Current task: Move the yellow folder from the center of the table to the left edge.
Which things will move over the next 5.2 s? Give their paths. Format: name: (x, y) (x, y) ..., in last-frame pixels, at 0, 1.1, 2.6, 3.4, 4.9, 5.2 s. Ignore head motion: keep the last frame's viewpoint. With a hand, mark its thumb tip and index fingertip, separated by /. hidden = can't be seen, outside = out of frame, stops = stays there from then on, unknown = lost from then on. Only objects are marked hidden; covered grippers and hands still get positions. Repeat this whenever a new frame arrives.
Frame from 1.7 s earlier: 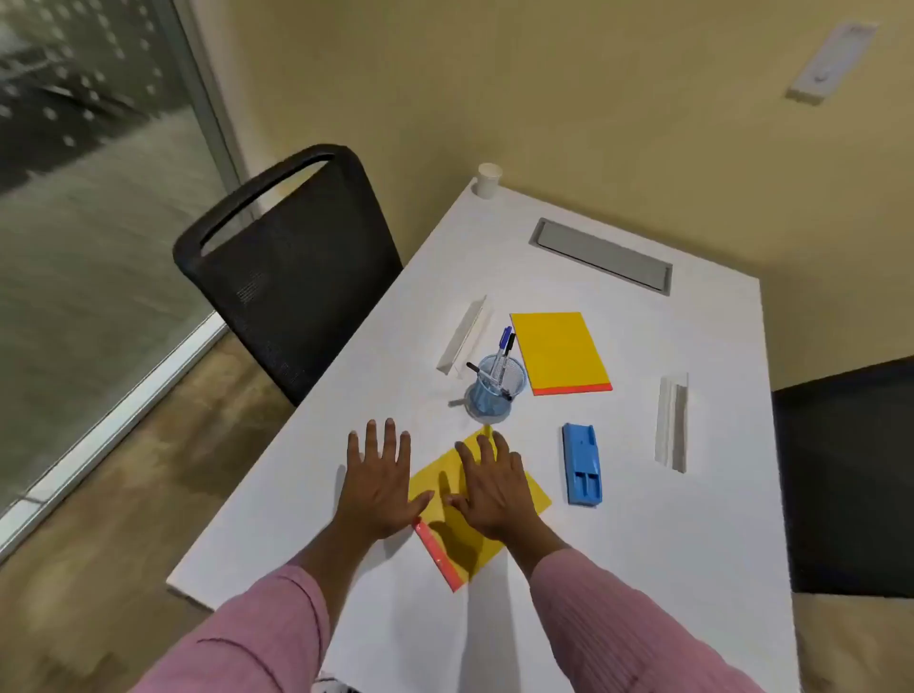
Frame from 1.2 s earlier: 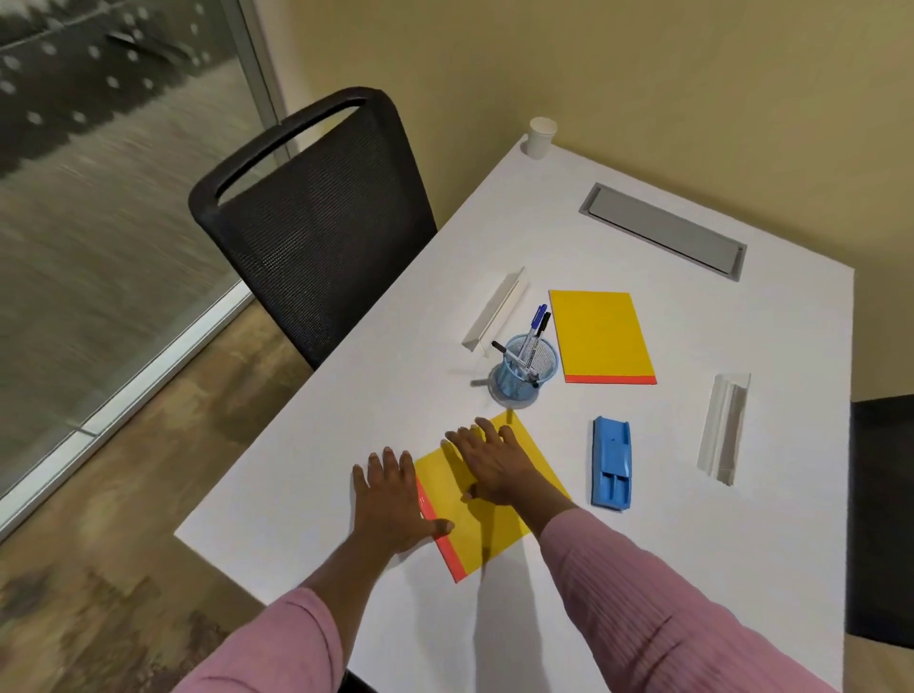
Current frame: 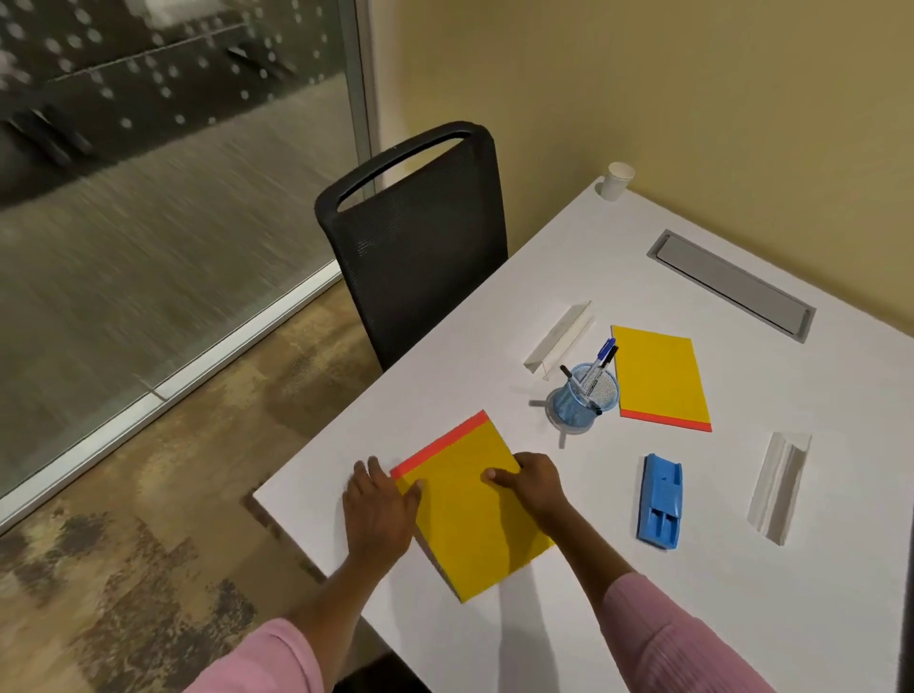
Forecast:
yellow notepad with red strip: (471, 503) (132, 333) (391, 54) (598, 84) (654, 230) (651, 231)
left hand: (424, 480)/(378, 474) outside/(18, 318) outside (590, 30)/(606, 21) (665, 205)/(678, 204) (659, 209)/(664, 205)
right hand: (485, 469)/(506, 486) (135, 313)/(148, 299) (370, 20)/(406, 25) (586, 47)/(613, 73) (657, 204)/(665, 228) (652, 209)/(657, 235)

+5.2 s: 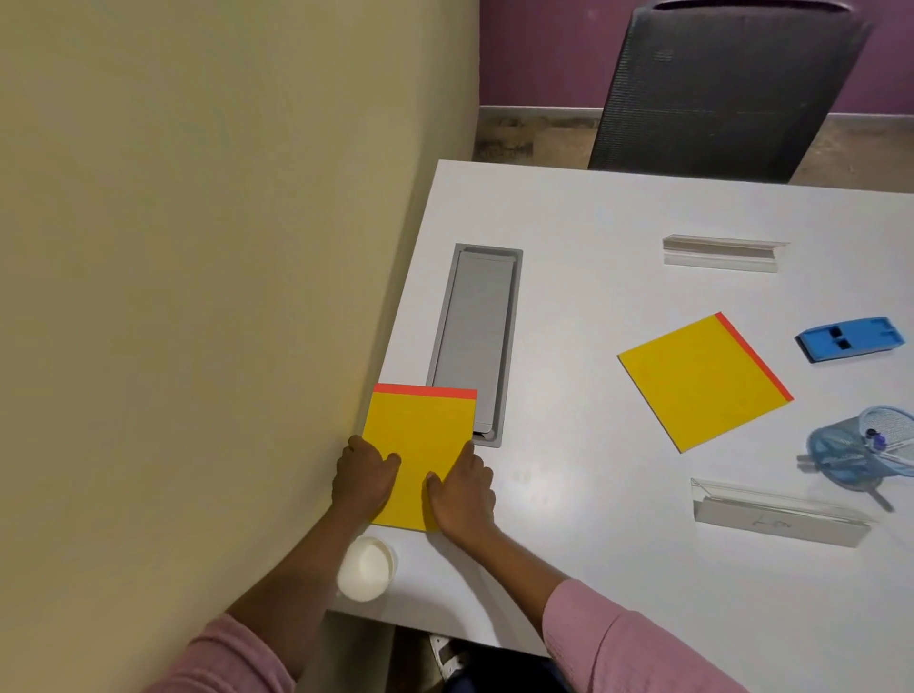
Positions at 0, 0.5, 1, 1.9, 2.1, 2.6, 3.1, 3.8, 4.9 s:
yellow notepad with red strip: (416, 456) (420, 463) (408, 422) (408, 422) (408, 422) (408, 422) (408, 422) (408, 422) hidden
yellow notepad with red strip: (703, 380) (703, 380) (703, 380) (709, 373) (701, 385) (661, 377) (534, 397) (433, 452) (416, 461)
left hand: (395, 458)/(365, 451) (437, 419)/(402, 405) (614, 357)/(572, 333) (699, 366)/(657, 325) (694, 366)/(640, 340) (645, 364)/(595, 335) (507, 376)/(470, 370) (395, 436)/(368, 442) (392, 456)/(364, 457)
right hand: (433, 469)/(468, 442) (459, 442)/(494, 426) (611, 382)/(655, 381) (722, 380)/(745, 416) (726, 393)/(731, 419) (692, 386)/(696, 387) (567, 392)/(565, 399) (462, 443)/(479, 441) (428, 462)/(465, 451)

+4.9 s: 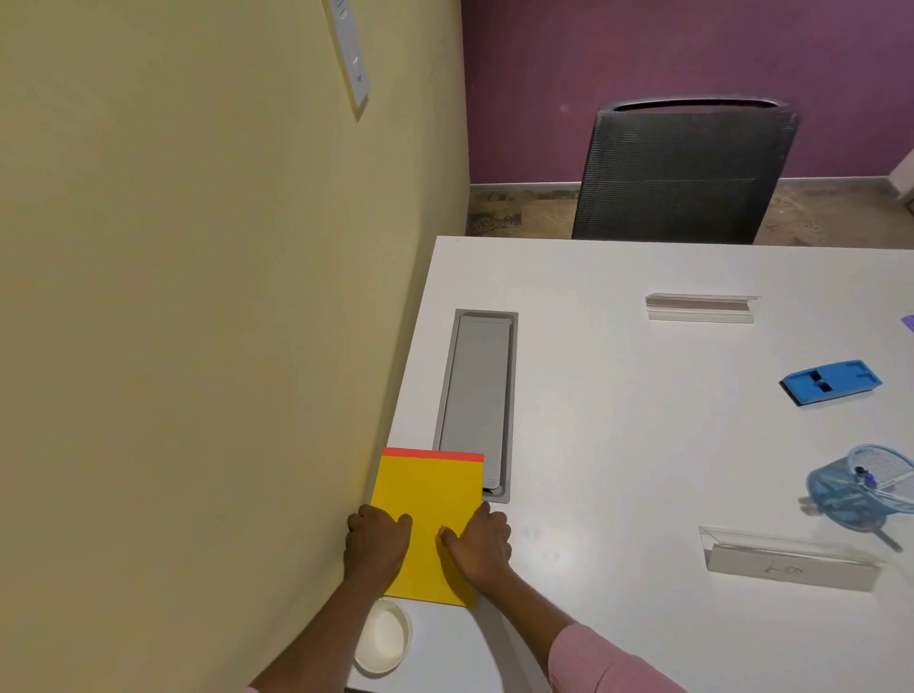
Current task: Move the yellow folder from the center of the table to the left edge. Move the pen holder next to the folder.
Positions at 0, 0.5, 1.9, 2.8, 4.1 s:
blue mesh pen holder with pens: (863, 487) (863, 487) (863, 487) (858, 486) (508, 391)
left hand: (404, 518)/(375, 521) (412, 505)/(376, 505) (834, 444)/(791, 415) (853, 460)/(829, 460) (471, 395)/(445, 378)
right hand: (439, 523)/(475, 510) (453, 519)/(479, 507) outside (904, 506)/(883, 512) (535, 401)/(536, 415)

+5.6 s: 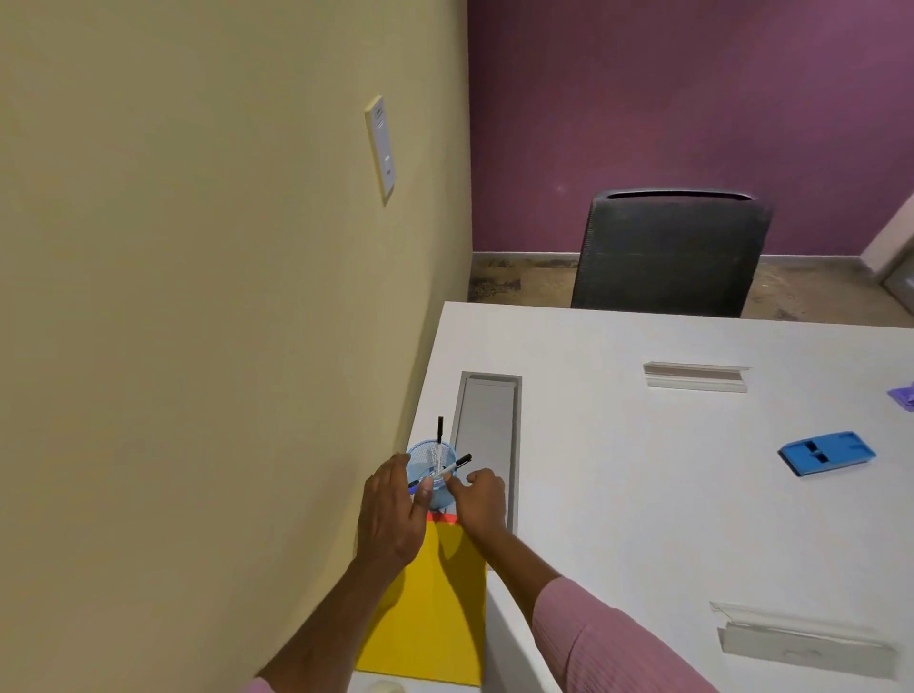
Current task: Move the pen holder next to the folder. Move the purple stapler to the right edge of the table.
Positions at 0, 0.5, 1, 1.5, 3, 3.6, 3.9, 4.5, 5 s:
left hand: (428, 474)/(408, 458) (578, 502)/(543, 459) outside unknown
right hand: (449, 473)/(464, 478) (590, 490)/(627, 477) outside unknown

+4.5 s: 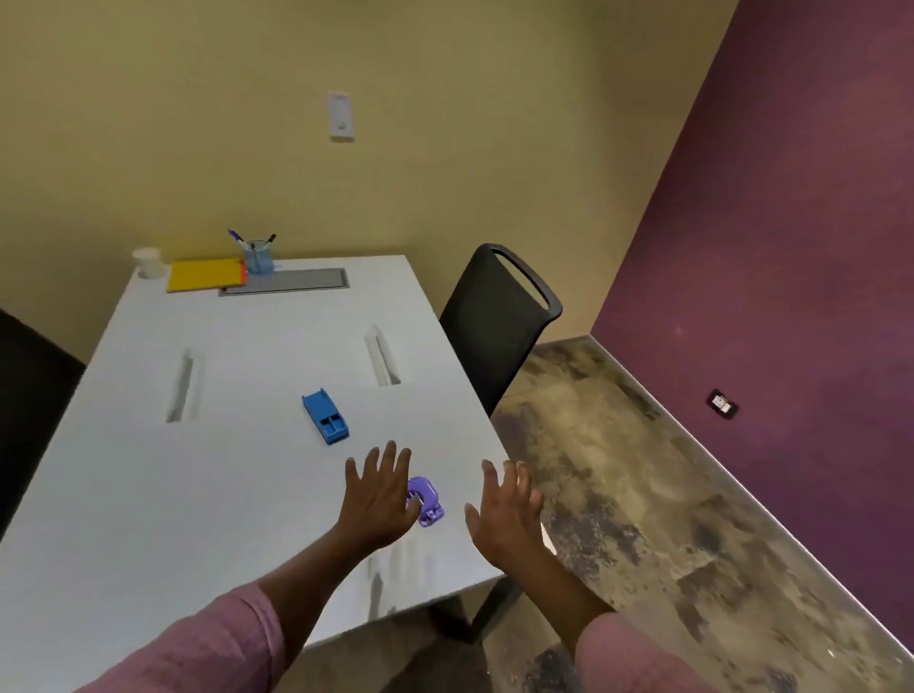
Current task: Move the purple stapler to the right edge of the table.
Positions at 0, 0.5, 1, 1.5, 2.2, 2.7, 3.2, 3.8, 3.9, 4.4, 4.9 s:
purple stapler: (424, 500) (424, 500) (419, 500) (422, 507) (461, 436) (545, 402) (604, 299) (583, 230) (570, 221) (497, 200) (436, 194)
left hand: (418, 494)/(403, 448) (361, 454)/(341, 426) (405, 492)/(377, 474) (414, 493)/(388, 499) (467, 427)/(464, 441) (549, 394)/(550, 399) (607, 290)/(602, 295) (587, 222)/(566, 223) (574, 214)/(555, 216) (502, 195)/(485, 197) (446, 187)/(436, 202)
right hand: (465, 506)/(487, 465) (402, 453)/(409, 420) (413, 470)/(414, 464) (423, 487)/(427, 471) (470, 418)/(470, 415) (558, 385)/(552, 384) (610, 294)/(608, 288) (590, 226)/(587, 222) (576, 217)/(573, 212) (506, 195)/(499, 191) (443, 188)/(437, 185)

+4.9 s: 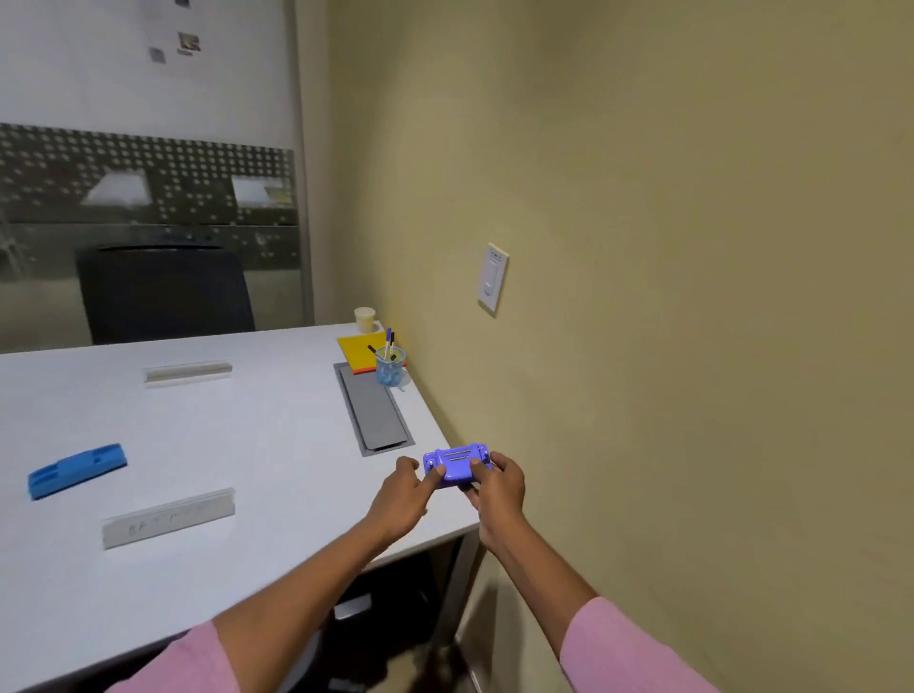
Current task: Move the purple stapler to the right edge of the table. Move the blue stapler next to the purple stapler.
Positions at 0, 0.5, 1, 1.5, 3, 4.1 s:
purple stapler: (457, 463) (430, 413) (405, 390) (396, 390) stops
left hand: (441, 464)/(420, 468) (416, 406)/(410, 411) (389, 378)/(389, 383) (390, 379)/(395, 383) (374, 403)/(363, 398) outside
right hand: (474, 468)/(484, 456) (444, 410)/(446, 401) (415, 384)/(418, 376) (401, 380)/(410, 383) (387, 388)/(401, 383) (73, 466)/(103, 419)

